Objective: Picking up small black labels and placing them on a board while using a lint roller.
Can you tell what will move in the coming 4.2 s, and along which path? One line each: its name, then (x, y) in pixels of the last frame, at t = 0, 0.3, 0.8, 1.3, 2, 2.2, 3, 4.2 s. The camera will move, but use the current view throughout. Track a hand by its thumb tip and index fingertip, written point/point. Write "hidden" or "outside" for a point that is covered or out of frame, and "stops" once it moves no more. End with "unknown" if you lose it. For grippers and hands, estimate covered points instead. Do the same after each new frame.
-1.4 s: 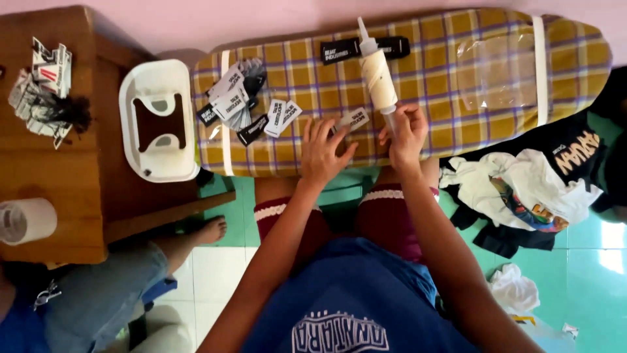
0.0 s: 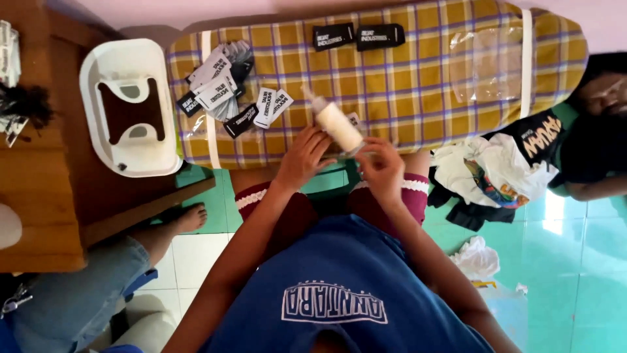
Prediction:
white lint roller: (338, 126) (344, 123) (355, 118) (338, 133) (361, 112) (338, 128) (384, 105) (375, 106)
white label with black print: (351, 122) (332, 133) (337, 131) (348, 122) (339, 127) (349, 122) (341, 127) (341, 127)
right hand: (356, 155)/(362, 152) (357, 150)/(364, 148) (369, 143)/(377, 141) (352, 159)/(359, 156) (377, 144)/(371, 161) (357, 152)/(355, 162) (383, 147)/(373, 155) (383, 154)/(391, 153)

